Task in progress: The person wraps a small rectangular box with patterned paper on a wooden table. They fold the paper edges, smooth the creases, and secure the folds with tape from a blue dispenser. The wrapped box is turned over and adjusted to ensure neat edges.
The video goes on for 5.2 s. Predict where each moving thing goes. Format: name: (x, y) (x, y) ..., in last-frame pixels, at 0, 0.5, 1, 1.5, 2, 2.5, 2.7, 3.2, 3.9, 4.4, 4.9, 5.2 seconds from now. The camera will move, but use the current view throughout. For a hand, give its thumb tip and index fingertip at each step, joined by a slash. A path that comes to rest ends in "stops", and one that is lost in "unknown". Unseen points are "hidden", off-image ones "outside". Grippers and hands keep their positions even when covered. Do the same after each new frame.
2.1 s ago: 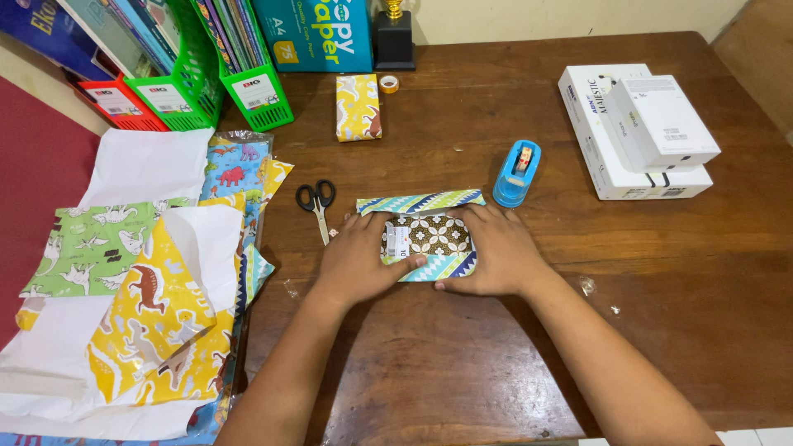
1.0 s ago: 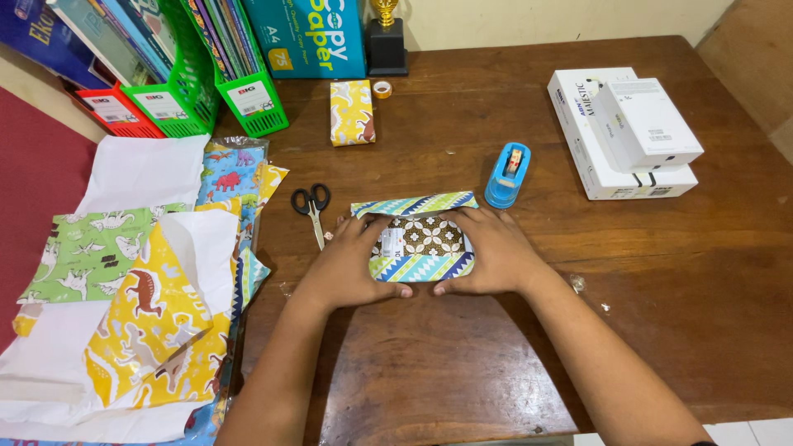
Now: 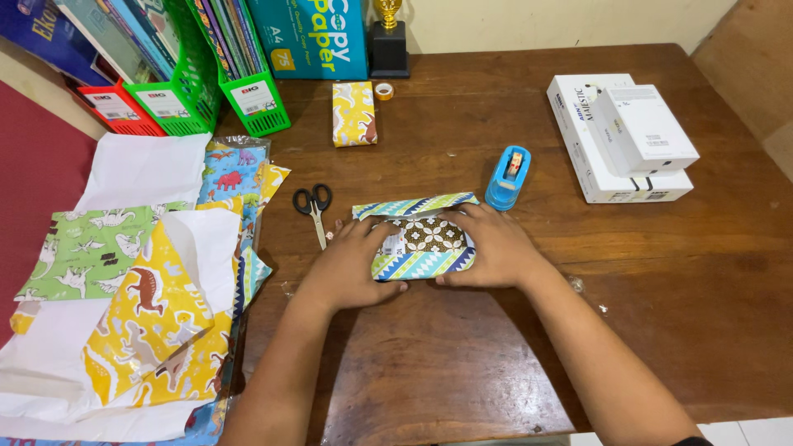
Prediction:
blue-green zigzag wrapping paper: (419, 238) (413, 211) (410, 204) (415, 208) (417, 216) (417, 215) (419, 216) (419, 210) (417, 224) (416, 225) (408, 212) (407, 213)
small brown floral-patterned box: (426, 238) (423, 229) (420, 220) hidden hidden hidden hidden (414, 221) (414, 223) (421, 218) (426, 207) hidden
left hand: (403, 289)/(395, 226) (389, 262)/(388, 236) (382, 248)/(383, 228) (385, 232)/(373, 218) (385, 239)/(375, 219) (388, 241)/(377, 221) (387, 242)/(380, 215) (386, 245)/(384, 202) (391, 255)/(385, 206) (381, 245)/(380, 216) (381, 239)/(381, 215) (382, 238)/(380, 211)
right hand: (442, 283)/(445, 212) (447, 264)/(442, 218) (448, 247)/(438, 214) (450, 246)/(441, 216) (451, 242)/(438, 220) (453, 243)/(439, 220) (453, 244)/(440, 220) (453, 244)/(439, 219) (456, 259)/(438, 225) (447, 265)/(439, 219) (435, 248)/(446, 190) (430, 242)/(430, 210)

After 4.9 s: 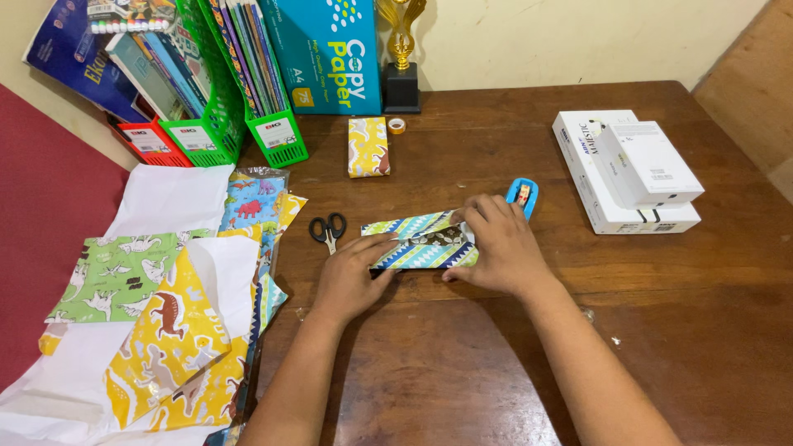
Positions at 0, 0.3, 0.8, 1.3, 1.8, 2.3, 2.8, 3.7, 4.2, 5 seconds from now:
left hand: (393, 267)/(394, 244) (395, 267)/(393, 240) (399, 279)/(395, 253) (400, 272)/(398, 263) (406, 268)/(411, 250) (412, 276)/(404, 257) (409, 276)/(406, 261) (411, 271)/(406, 255) (412, 268)/(405, 259) (411, 266)/(405, 250)
right hand: (446, 277)/(457, 221) (442, 272)/(442, 239) (444, 278)/(439, 244) (436, 277)/(420, 235) (431, 275)/(422, 250) (433, 275)/(425, 255) (425, 278)/(432, 255) (417, 273)/(415, 237) (419, 270)/(414, 236) (425, 268)/(419, 251)

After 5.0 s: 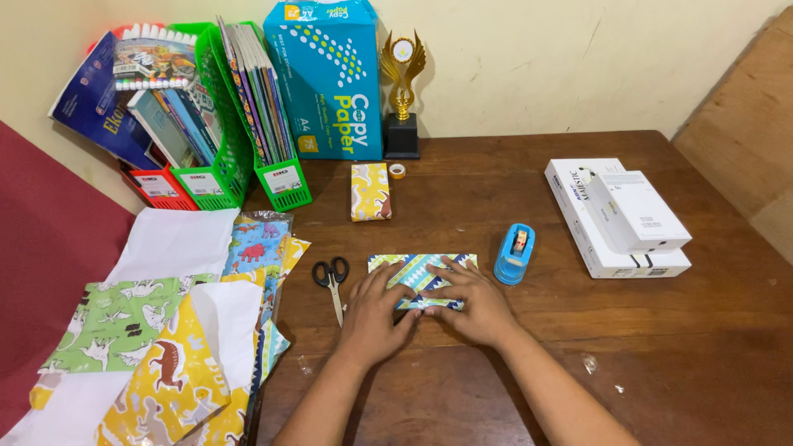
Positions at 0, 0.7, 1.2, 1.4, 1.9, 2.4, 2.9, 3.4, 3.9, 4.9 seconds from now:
left hand: (416, 312)/(409, 296) (415, 313)/(417, 299) (449, 303)/(427, 257) (437, 303)/(407, 258) (425, 300)/(430, 274) (430, 309)/(428, 299) (432, 306)/(433, 287) (432, 304)/(427, 299) (431, 304)/(426, 300) (471, 316)/(476, 306)
right hand: (429, 313)/(423, 296) (430, 310)/(429, 270) (445, 315)/(432, 278) (435, 312)/(429, 278) (433, 311)/(437, 281) (440, 312)/(444, 304) (441, 312)/(445, 299) (439, 312)/(442, 301) (440, 311)/(443, 301) (536, 279)/(546, 251)

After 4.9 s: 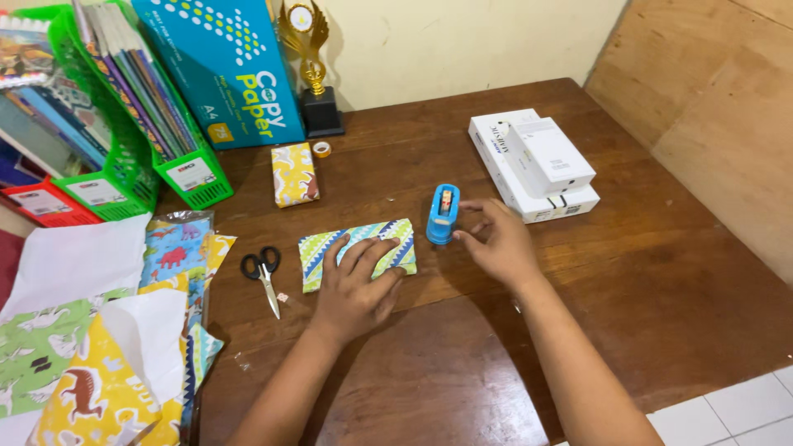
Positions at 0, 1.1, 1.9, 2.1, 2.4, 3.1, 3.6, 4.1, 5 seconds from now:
piece of clear tape: hidden hidden (443, 242) (441, 242) (438, 243) (439, 243) (440, 246) (439, 246) (354, 266)
left hand: (396, 282)/(399, 272) (450, 208)/(442, 218) (440, 247)/(436, 253) (441, 249)/(435, 252) (439, 248)/(434, 253) (438, 250)/(433, 254) (443, 252)/(433, 258) (442, 258)/(435, 264) (361, 265)/(349, 264)
right hand: (458, 237)/(464, 208) (453, 246)/(457, 205) (449, 234)/(446, 215) (444, 232)/(444, 214) (441, 232)/(444, 217) (442, 233)/(444, 217) (441, 234)/(442, 215) (439, 242)/(442, 221) (408, 272)/(411, 251)

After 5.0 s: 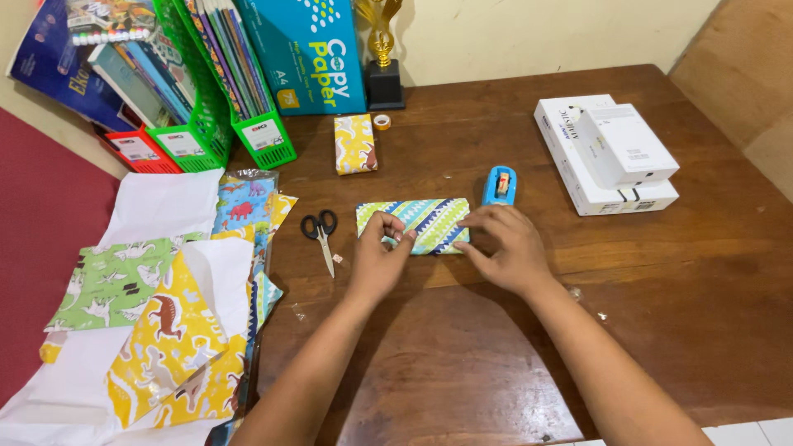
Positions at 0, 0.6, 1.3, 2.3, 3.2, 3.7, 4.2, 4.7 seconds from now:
blue-green zigzag wrapping paper: (418, 225) (407, 216) stops
piece of clear tape: (406, 233) (381, 242) (383, 242) stops
left hand: (413, 233)/(401, 231) (379, 238)/(376, 239) (383, 239)/(378, 243) (384, 237)/(380, 247) (382, 243)/(379, 246) (382, 242)/(380, 240) (384, 239)/(378, 235) (390, 242)/(387, 238)
right hand: (460, 243)/(466, 223) (399, 251)/(390, 231) (399, 248)/(396, 237) (405, 248)/(386, 229) (395, 258)/(384, 228) (401, 242)/(385, 219) (395, 241)/(387, 219) (400, 243)/(392, 222)

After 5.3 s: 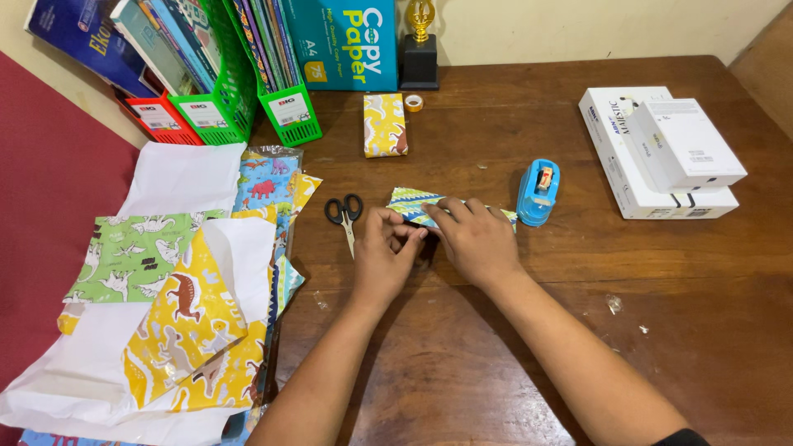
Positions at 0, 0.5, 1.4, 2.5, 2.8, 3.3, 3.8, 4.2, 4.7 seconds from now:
left hand: (421, 230)/(397, 222) (414, 229)/(398, 226) (401, 234)/(395, 202) (416, 254)/(420, 231) (407, 244)/(405, 222) (419, 250)/(420, 228) (424, 254)/(427, 243) (428, 257)/(430, 246) (451, 267)/(455, 257)
right hand: (434, 230)/(428, 206) (432, 237)/(428, 215) (442, 238)/(436, 220) (446, 235)/(451, 228) (448, 235)/(448, 226) (449, 235)/(454, 228) (520, 217)/(524, 194) (530, 213)/(538, 186) (532, 207)/(537, 185)

